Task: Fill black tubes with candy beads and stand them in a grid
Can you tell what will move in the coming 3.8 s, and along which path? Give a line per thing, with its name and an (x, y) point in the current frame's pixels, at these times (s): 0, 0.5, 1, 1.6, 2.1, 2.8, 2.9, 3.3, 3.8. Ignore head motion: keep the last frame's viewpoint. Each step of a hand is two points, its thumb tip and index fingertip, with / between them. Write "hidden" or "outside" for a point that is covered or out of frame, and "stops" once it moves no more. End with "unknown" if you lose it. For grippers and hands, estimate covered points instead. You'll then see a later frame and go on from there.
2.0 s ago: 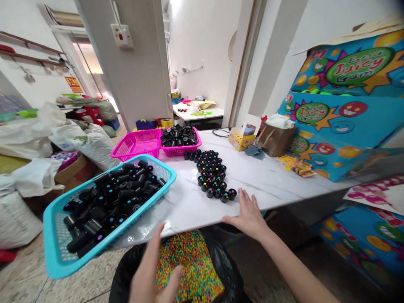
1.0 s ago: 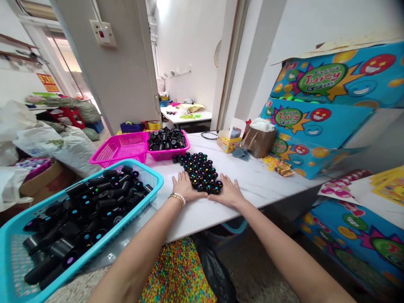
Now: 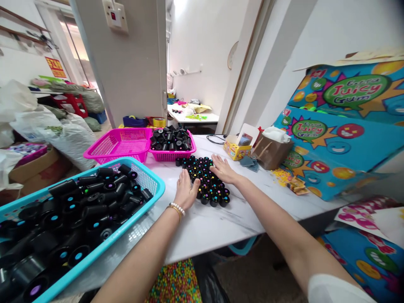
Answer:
left hand: (199, 180)/(188, 169) (203, 184)/(187, 170) (212, 205)/(190, 178) (221, 201)/(200, 181) (225, 205)/(201, 181) (219, 196)/(199, 181) (218, 196)/(199, 181) (214, 191)/(199, 179) (211, 199)/(205, 188)
right hand: (211, 167)/(212, 156) (212, 165)/(213, 155) (212, 212)/(220, 179) (220, 206)/(221, 181) (227, 201)/(225, 175) (202, 160)/(202, 154) (204, 158)/(204, 152) (206, 152)/(206, 151) (247, 202)/(249, 181)

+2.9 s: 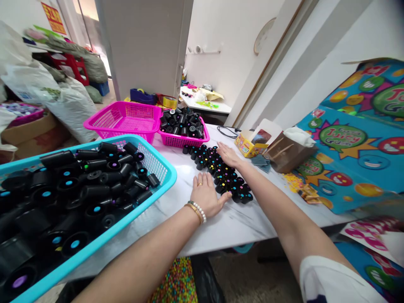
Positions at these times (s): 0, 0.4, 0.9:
left hand: (232, 193)/(209, 173) (227, 187)/(209, 171) (220, 194)/(214, 181)
right hand: (216, 149)/(216, 143) (221, 143)/(218, 141) (259, 203)/(262, 181)

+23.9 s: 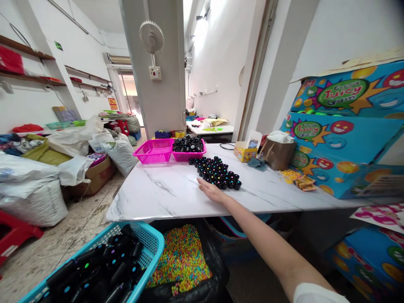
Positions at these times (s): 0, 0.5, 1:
right hand: (199, 184)/(196, 178) (193, 188)/(190, 186) (173, 208)/(169, 205)

